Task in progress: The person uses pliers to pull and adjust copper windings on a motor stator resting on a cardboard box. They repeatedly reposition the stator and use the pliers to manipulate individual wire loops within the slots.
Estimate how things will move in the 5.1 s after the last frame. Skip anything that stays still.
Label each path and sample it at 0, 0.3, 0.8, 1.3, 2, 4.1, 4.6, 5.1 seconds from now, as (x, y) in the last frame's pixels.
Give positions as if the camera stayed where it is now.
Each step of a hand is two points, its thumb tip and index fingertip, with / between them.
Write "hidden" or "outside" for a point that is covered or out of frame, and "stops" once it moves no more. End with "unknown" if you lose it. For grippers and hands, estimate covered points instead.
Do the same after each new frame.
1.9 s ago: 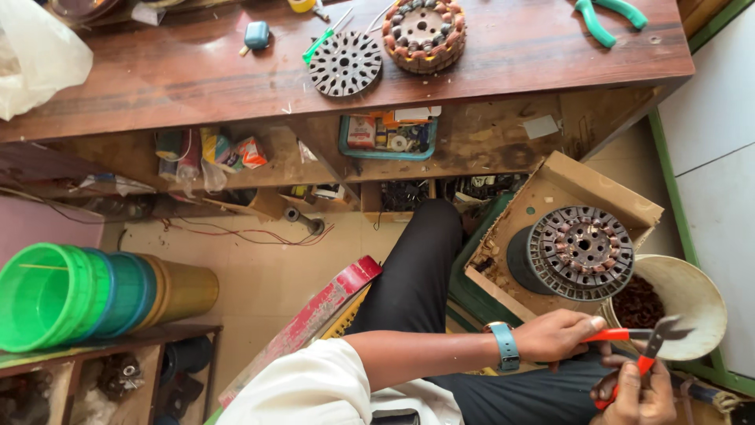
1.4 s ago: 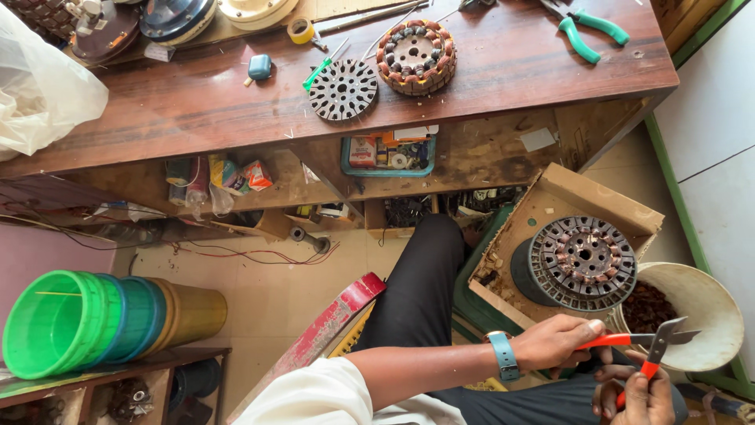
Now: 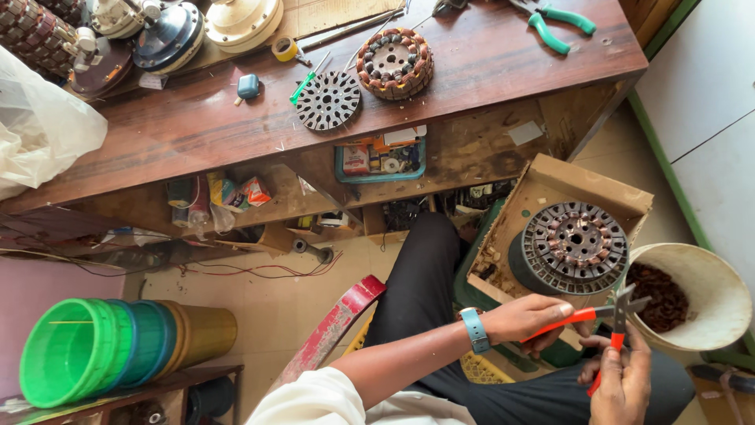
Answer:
orange-handled cutting pliers: (611, 322) (552, 319) (599, 332) (580, 327) (589, 327) (566, 339) (564, 329) (566, 333)
left hand: (567, 307)/(582, 333) (548, 289)/(557, 316) (549, 328)/(565, 344) (538, 319)/(549, 339) (548, 320)/(556, 337) unknown
right hand: (611, 349)/(617, 324) (573, 344)/(570, 317) (611, 358)/(611, 331) (601, 360)/(595, 332) (602, 361)/(601, 333) (597, 353)/(608, 336) (601, 349)/(592, 336) (615, 359)/(592, 343)

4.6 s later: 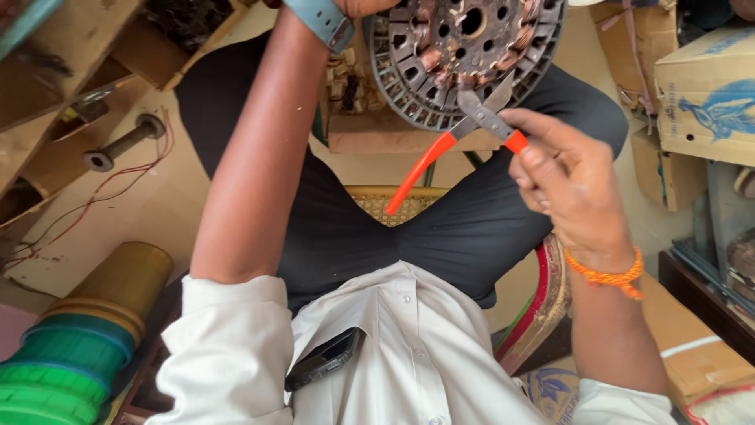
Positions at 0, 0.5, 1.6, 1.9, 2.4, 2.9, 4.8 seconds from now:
orange-handled cutting pliers: (475, 132) (478, 133) (461, 139) (464, 133) (563, 147) (519, 160) (484, 135)
right hand: (529, 149)/(511, 120) (546, 151)/(512, 126) (449, 178)/(436, 181) (449, 165)/(429, 174) (583, 190)/(555, 148) (538, 178)/(543, 146) (508, 153)/(508, 141)

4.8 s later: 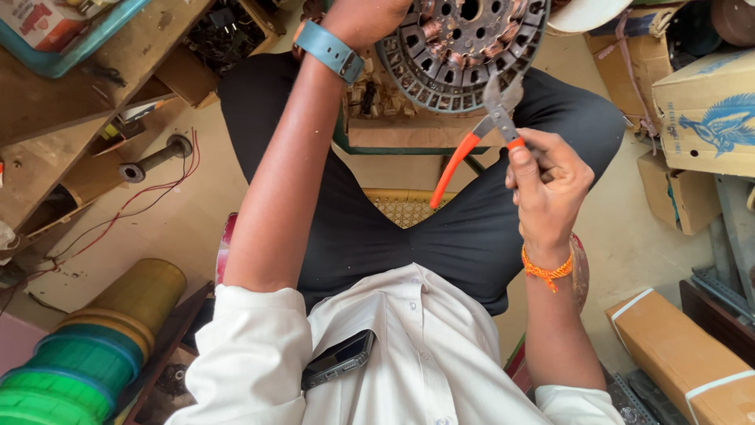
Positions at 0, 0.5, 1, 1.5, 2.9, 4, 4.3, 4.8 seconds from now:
orange-handled cutting pliers: (492, 130) (478, 113) (471, 99) (482, 108) (467, 131) (467, 81) (458, 72) (458, 71)
motor stator with inner copper windings: hidden hidden hidden (474, 19) (474, 19) outside outside outside
right hand: (516, 145)/(515, 136) (511, 120)/(522, 103) (502, 105)/(518, 99) (541, 140)/(512, 110) (458, 173)/(439, 173) (492, 86)/(491, 87) (486, 81)/(469, 88) (488, 82)/(460, 85)

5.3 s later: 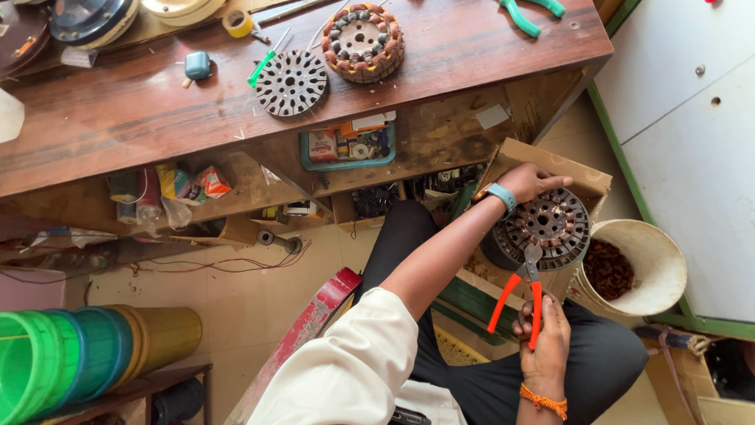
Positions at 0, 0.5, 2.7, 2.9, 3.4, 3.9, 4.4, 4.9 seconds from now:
orange-handled cutting pliers: (526, 280) (526, 281) (526, 297) (523, 294) (530, 290) (535, 298) (533, 302) (528, 306)
motor stator with inner copper windings: (544, 224) (544, 224) (534, 258) (535, 246) (542, 233) (542, 233) (542, 233) (541, 246)
left hand: (586, 181)/(557, 187) (515, 202)/(512, 199) (516, 225)/(520, 227) (535, 204)/(537, 198) (474, 297)/(457, 288) (503, 379)/(498, 339) (533, 276)/(530, 266) (566, 213)/(563, 212)
right hand: (548, 298)/(537, 288) (539, 303)/(533, 292) (545, 312)/(547, 299) (549, 311)/(547, 304) (563, 320)/(549, 304) (563, 315)/(546, 305) (532, 312)/(502, 308) (514, 324)/(500, 323)

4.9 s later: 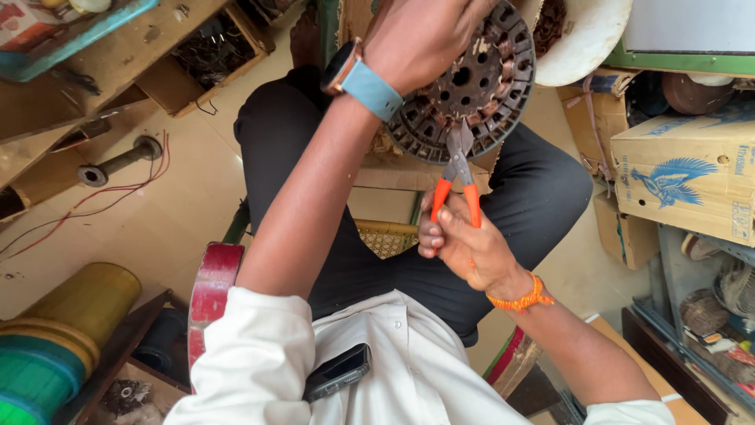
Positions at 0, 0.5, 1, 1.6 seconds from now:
orange-handled cutting pliers: (458, 177) (471, 186) (602, 208) (671, 204)
motor stator with inner copper windings: (461, 78) (464, 81) (473, 102) (473, 102)
left hand: (493, 1)/outside (517, 12)/outside unknown
right hand: (446, 213)/(429, 209) (461, 213)/(435, 209) (598, 226)/(541, 206) (670, 233)/(701, 194)

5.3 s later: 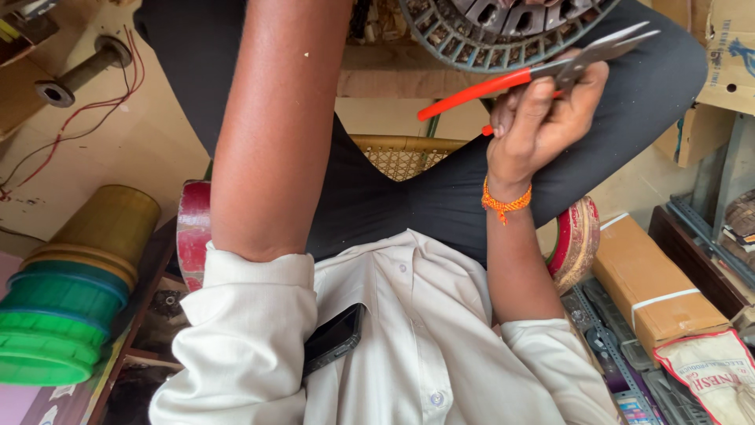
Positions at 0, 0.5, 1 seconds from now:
orange-handled cutting pliers: (549, 73) (598, 71) (587, 154)
right hand: (551, 82)/(557, 60) (629, 90)/(606, 68) (627, 203)/(629, 158)

